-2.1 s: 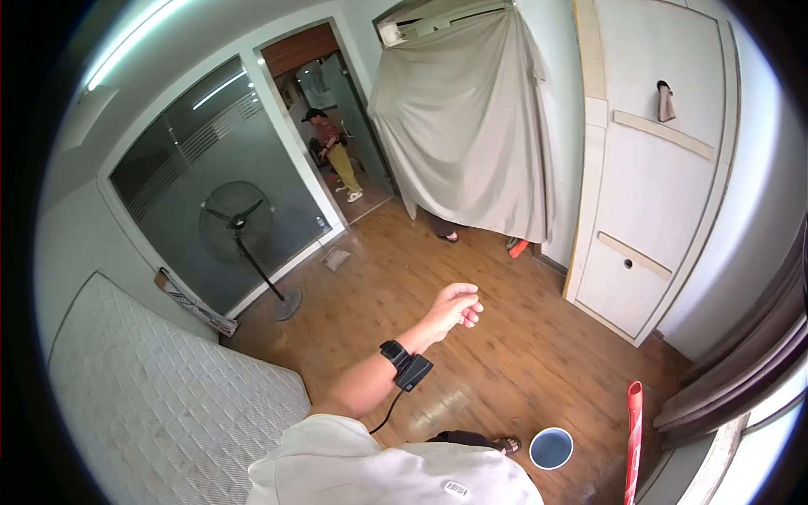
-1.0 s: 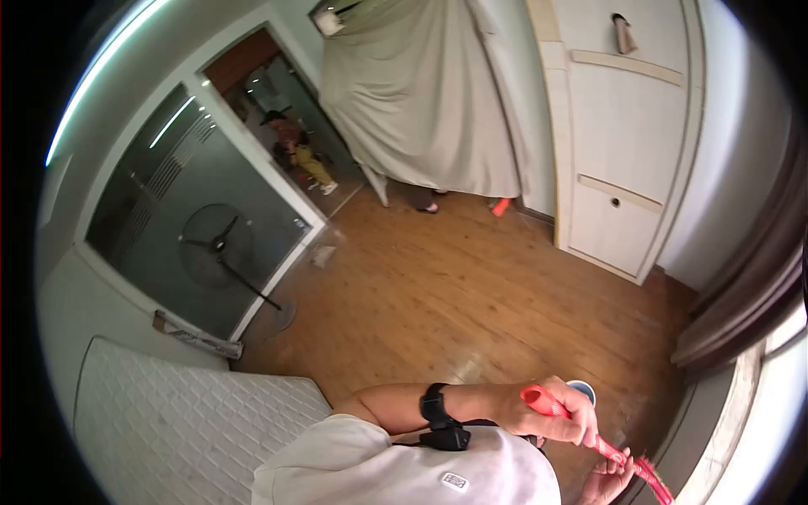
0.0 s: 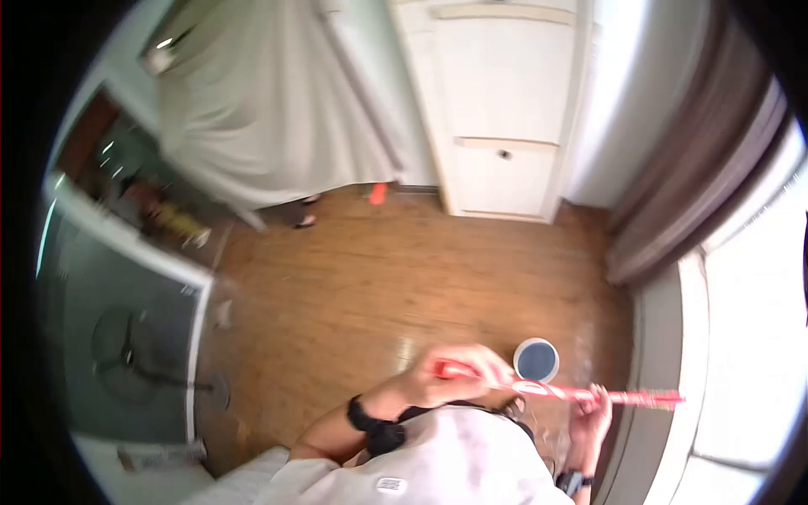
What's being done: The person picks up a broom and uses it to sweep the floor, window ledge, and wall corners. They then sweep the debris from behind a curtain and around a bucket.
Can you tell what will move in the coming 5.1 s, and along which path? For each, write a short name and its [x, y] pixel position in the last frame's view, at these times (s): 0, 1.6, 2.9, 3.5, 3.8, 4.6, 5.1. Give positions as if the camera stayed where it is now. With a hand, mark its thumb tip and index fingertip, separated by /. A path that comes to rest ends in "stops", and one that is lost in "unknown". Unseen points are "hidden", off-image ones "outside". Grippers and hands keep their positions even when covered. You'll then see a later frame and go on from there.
red broom with pink head: [555, 391] hidden [627, 250] [643, 369] [642, 328] [602, 239] [633, 182]

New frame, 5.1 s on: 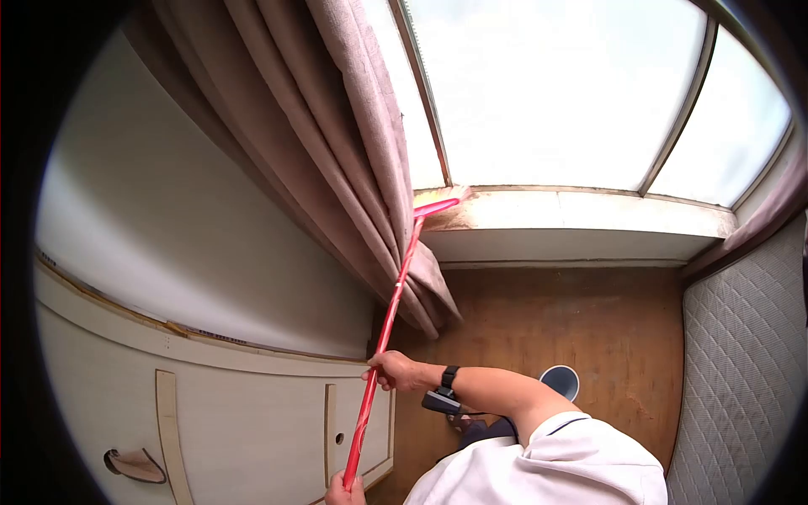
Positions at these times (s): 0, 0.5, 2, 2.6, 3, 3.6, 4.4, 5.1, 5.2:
red broom with pink head: [391, 312] [373, 292] [422, 336] [458, 321] [413, 300] [351, 326] [350, 332] [403, 341] [415, 346]
left hand: [357, 481]/[353, 476] [359, 442]/[350, 436] outside/[340, 496] [339, 485]/[334, 475] [359, 453]/[357, 450] [333, 487]/[333, 486] [356, 475]/[355, 475] [371, 495]/[365, 487] [370, 495]/[365, 486]
right hand: [371, 363]/[372, 368] [356, 327]/[358, 332] [388, 393]/[387, 402] [414, 374]/[407, 386] [387, 345]/[389, 355] [336, 385]/[336, 392] [344, 371]/[348, 382] [386, 391]/[387, 403] [397, 389]/[397, 402]

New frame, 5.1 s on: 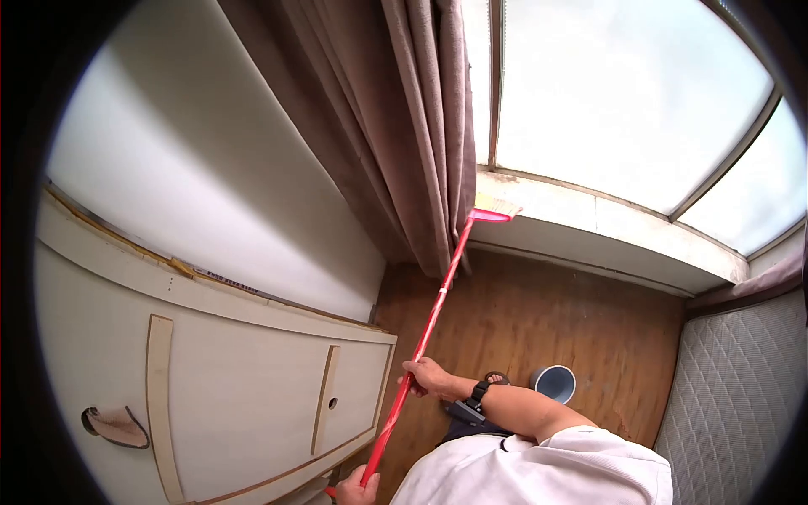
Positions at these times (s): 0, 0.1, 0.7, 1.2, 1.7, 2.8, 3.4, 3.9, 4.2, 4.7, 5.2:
red broom with pink head: [433, 316] [448, 323] [565, 317] [479, 328] [576, 325] [535, 321] [591, 297] [460, 311] [461, 315] [393, 318] [435, 303]
left hand: [375, 475]/[367, 465] [377, 475]/[371, 465] [441, 418]/[435, 410] [373, 475]/[368, 468] [453, 414]/[441, 414] [451, 427]/[439, 427] [549, 348]/[537, 347] [441, 421]/[430, 427] [430, 431]/[421, 437] [392, 401]/[397, 410] [436, 394]/[433, 402]
right hand: [405, 365]/[405, 378] [418, 365]/[416, 379] [524, 337]/[518, 343] [424, 389]/[419, 400] [524, 348]/[517, 354] [486, 363]/[481, 368] [554, 313]/[553, 316] [424, 370]/[425, 372] [421, 384]/[419, 387] [381, 363]/[382, 367] [427, 347]/[426, 355]

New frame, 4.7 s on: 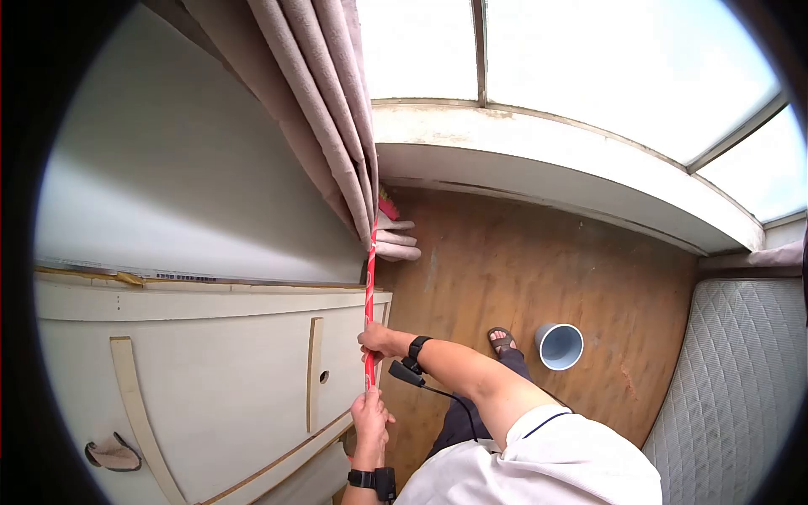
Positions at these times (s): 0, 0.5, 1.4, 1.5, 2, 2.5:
red broom with pink head: [370, 288] [419, 266] [469, 311] [463, 325] [377, 340] [429, 357]
left hand: [373, 387]/[380, 397] [425, 373]/[422, 381] [425, 415]/[417, 419] [410, 432]/[404, 436] [380, 463]/[372, 444] [358, 474]/[359, 453]
right hand: [361, 340]/[363, 345] [414, 317]/[413, 327] [441, 354]/[438, 358] [428, 373]/[426, 379] [377, 393]/[377, 401] [420, 366]/[418, 373]

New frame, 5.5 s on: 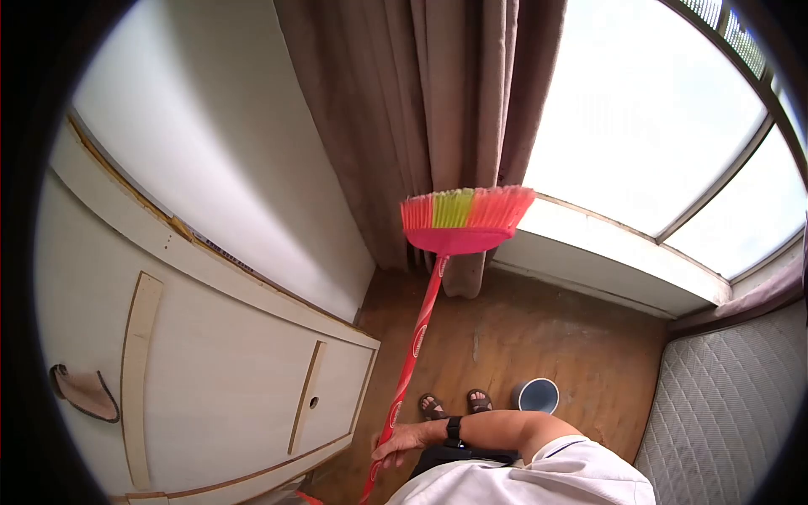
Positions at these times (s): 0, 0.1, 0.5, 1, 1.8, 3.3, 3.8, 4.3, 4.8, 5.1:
red broom with pink head: hidden [436, 334] [512, 279] [468, 376] [459, 362] [479, 338] hidden hidden [212, 172] [353, 338]

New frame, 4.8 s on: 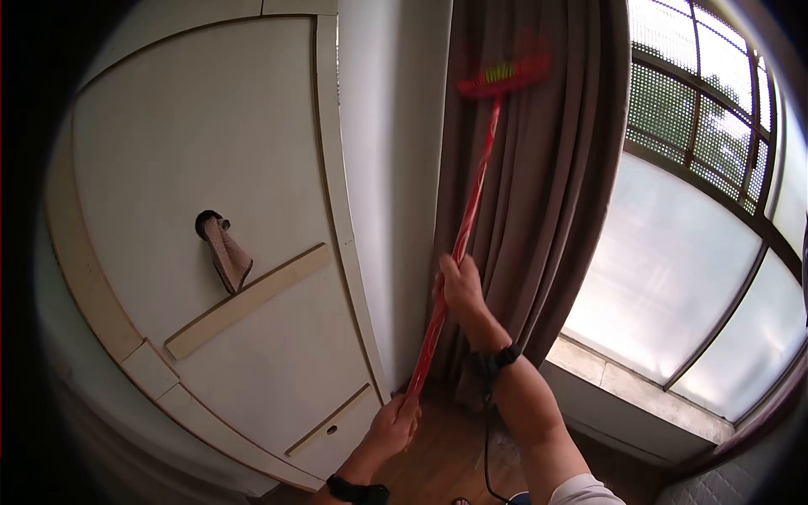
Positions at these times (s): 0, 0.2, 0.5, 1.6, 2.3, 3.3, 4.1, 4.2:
red broom with pink head: [465, 227] [442, 348] [443, 276] [443, 337] [423, 347] [447, 445] [447, 446] [445, 427]
left hand: [416, 401]/[419, 417] [366, 490]/[375, 493] [365, 476]/[368, 489] [418, 462]/[425, 477] [400, 496]/outside outside/[385, 504] outside outside
right hand: [446, 257]/[443, 272] [406, 395]/[403, 405] [392, 379]/[401, 374] [418, 409]/[419, 410] [407, 393]/[409, 397] [418, 472]/[415, 475] [410, 467]/[405, 471] [415, 448]/[410, 453]

